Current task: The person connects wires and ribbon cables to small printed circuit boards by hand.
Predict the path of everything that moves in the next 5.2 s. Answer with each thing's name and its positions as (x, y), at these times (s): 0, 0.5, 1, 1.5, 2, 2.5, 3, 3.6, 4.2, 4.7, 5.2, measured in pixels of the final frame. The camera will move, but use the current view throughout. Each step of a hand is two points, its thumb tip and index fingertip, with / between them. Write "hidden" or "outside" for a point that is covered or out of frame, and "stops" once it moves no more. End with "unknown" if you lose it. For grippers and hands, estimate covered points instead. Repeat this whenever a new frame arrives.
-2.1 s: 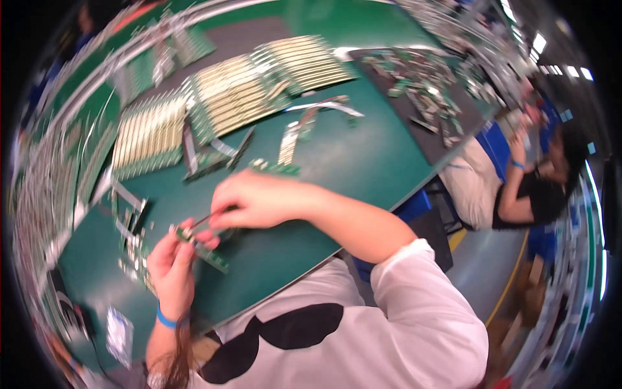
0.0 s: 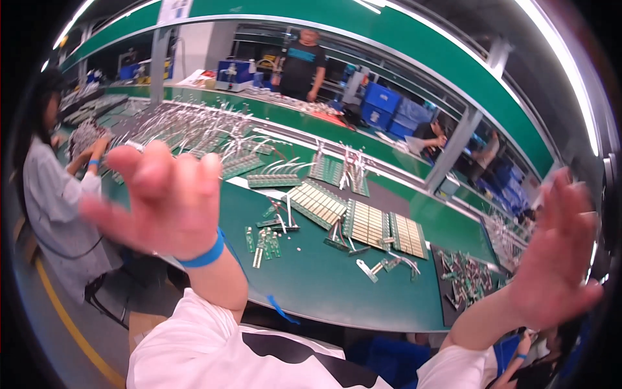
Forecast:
green circuit board with attached ribbon cable and red-black wire: hidden hidden hidden hidden (270, 220) (312, 246) (324, 273) (329, 261) (356, 272) hidden hidden
narrow green circuit board with white connectors: hidden hidden hidden (287, 240) (287, 240) (287, 240) (287, 240) (283, 250) (327, 247) (323, 245) (329, 248)
left hand: (105, 230)/(106, 151) (358, 171)/(440, 73) (340, 197)/(372, 155) (285, 237)/(291, 220) (265, 223)/(262, 217) (299, 239)/(302, 239) (318, 270)/(316, 270) (288, 243)/(285, 240) (322, 239)/(322, 243) (320, 241)/(316, 250) (311, 252)/(298, 253)

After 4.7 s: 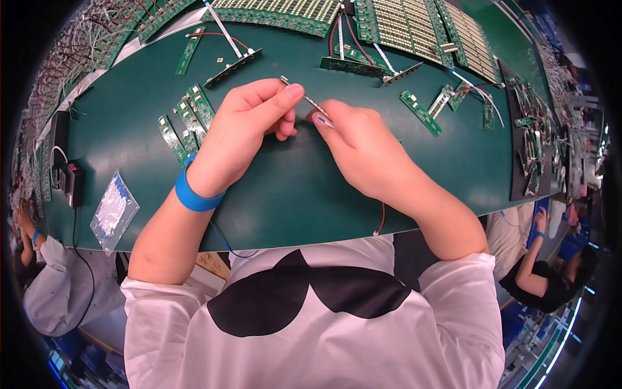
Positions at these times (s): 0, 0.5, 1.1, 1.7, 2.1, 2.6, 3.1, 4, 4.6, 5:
narrow green circuit board with white connectors: (308, 100) (325, 107) (325, 170) (307, 101) (329, 125) (326, 133) (330, 136) (328, 135) stops
left hand: (297, 89)/(295, 113) (288, 113)/(260, 124) (290, 183)/(305, 172) (286, 123)/(283, 109) (304, 147)/(312, 121) (306, 140)/(320, 120) (312, 143)/(323, 122) (316, 140)/(321, 124) (314, 140)/(318, 127) (314, 140)/(316, 128)
right hand: (320, 122)/(330, 130) (335, 118)/(335, 147) (339, 169)/(358, 194) (360, 125)/(372, 124) (352, 133)/(352, 127) (346, 138)/(346, 135) (344, 139)/(344, 137) (342, 136)/(344, 137) (340, 135)/(343, 137) (338, 139)/(342, 137)

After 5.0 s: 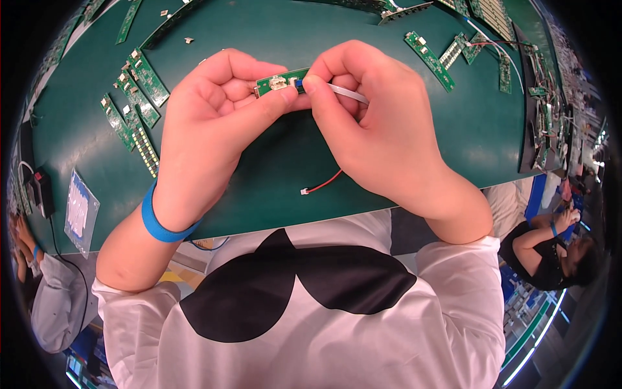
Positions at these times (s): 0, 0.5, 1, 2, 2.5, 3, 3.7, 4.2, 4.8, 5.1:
green circuit board with attached ribbon cable and red-black wire: hidden hidden (358, 73) (335, 89) (370, 143) hidden hidden (420, 108) (538, 112) hidden
narrow green circuit board with white connectors: (294, 82) (277, 82) (266, 55) (256, 81) (262, 99) (264, 111) (276, 122) (408, 29) hidden hidden
left hand: (282, 92)/(285, 75) (276, 90)/(264, 76) (244, 62)/(245, 34) (199, 34)/(245, 46) (272, 122)/(285, 55) (276, 161)/(288, 79) (283, 156)/(297, 82) (262, 106)/(271, 50) (285, 36)/outside (303, 23)/outside
right hand: (319, 89)/(325, 86) (307, 98)/(315, 92) (384, 60)/(372, 39) (332, 15)/(309, 4) (326, 79)/(331, 73) (316, 118)/(316, 94) (313, 127)/(310, 105) (471, 42)/(452, 45) (556, 121)/(552, 112) (555, 108)/(552, 112)

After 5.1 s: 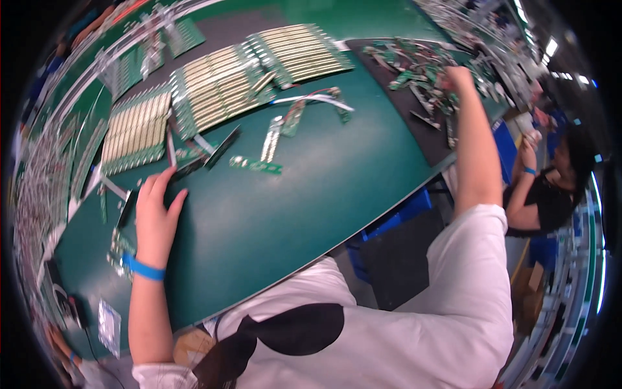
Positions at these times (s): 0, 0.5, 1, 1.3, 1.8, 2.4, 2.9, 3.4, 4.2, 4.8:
green circuit board with attached ribbon cable and red-black wire: (188, 168) (185, 207) (204, 243) (219, 225) (202, 224) (219, 248) hidden hidden (242, 231) (230, 256)
narrow green circuit board with white connectors: hidden hidden hidden hidden hidden (236, 178) (239, 168) (185, 208) (186, 209) (187, 257)
narrow green circuit board with white connectors: (122, 244) (122, 244) (122, 244) (122, 244) (125, 246) (142, 249) (140, 243) (138, 237) stops
left hand: (181, 191)/(173, 165) (175, 225)/(165, 212) (197, 265)/(186, 248) (135, 252)/(123, 245) (114, 229)/(110, 225) (122, 227)/(119, 221) (163, 232)/(158, 239) (183, 226)/(189, 243) (172, 225)/(174, 237) (194, 264)/(193, 250)
right hand: (448, 71)/(449, 77) (291, 104)/(292, 107) (172, 195)/(172, 199) (188, 184)/(189, 190) (186, 187)/(186, 196) (185, 238)/(191, 243) (257, 167)/(264, 151) (208, 209)/(218, 199) (196, 201)/(210, 208) (192, 240)/(212, 258)

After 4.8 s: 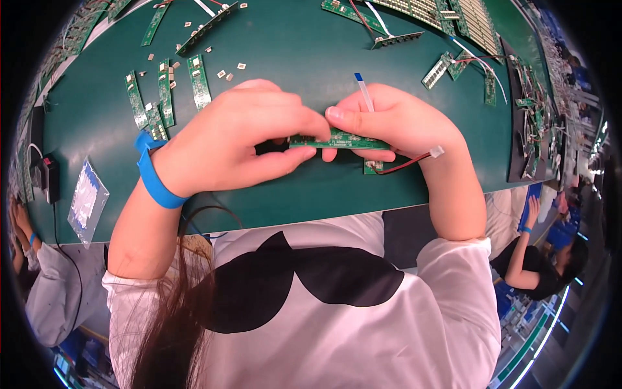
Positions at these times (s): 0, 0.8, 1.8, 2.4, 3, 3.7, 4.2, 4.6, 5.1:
green circuit board with attached ribbon cable and red-black wire: (373, 166) (370, 175) hidden (372, 82) hidden hidden hidden hidden hidden
narrow green circuit board with white connectors: (340, 141) (321, 157) (289, 66) (276, 42) (314, 100) (316, 107) stops
left hand: (297, 151)/(316, 131) (287, 169)/(300, 157) (278, 86)/(278, 63) (256, 58)/(259, 42) (296, 111)/(306, 90) (303, 114)/(312, 93) (304, 114)/(314, 93) stops
right hand: (327, 117)/(331, 154) (318, 138)/(323, 162) (350, 92)/(361, 78) (434, 41)/(416, 39) (348, 107)/(350, 105) (340, 107)/(341, 108) stops

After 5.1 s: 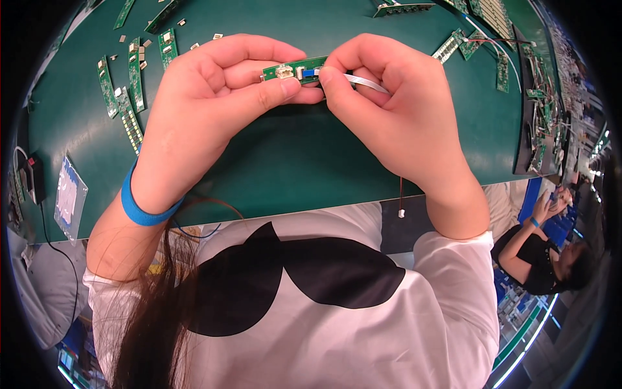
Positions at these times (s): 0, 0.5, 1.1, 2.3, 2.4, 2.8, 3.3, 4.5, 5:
narrow green circuit board with white connectors: (303, 71) (303, 71) (302, 71) (302, 72) (302, 72) (296, 70) hidden (292, 77) (292, 76)
right hand: (329, 73)/(335, 74) (323, 78)/(329, 78) (326, 76)/(333, 74) (321, 77)/(327, 77) (324, 83)/(330, 87) (322, 80)/(327, 83) (323, 86)/(330, 88) (320, 86)/(331, 89) (317, 88)/(327, 90)

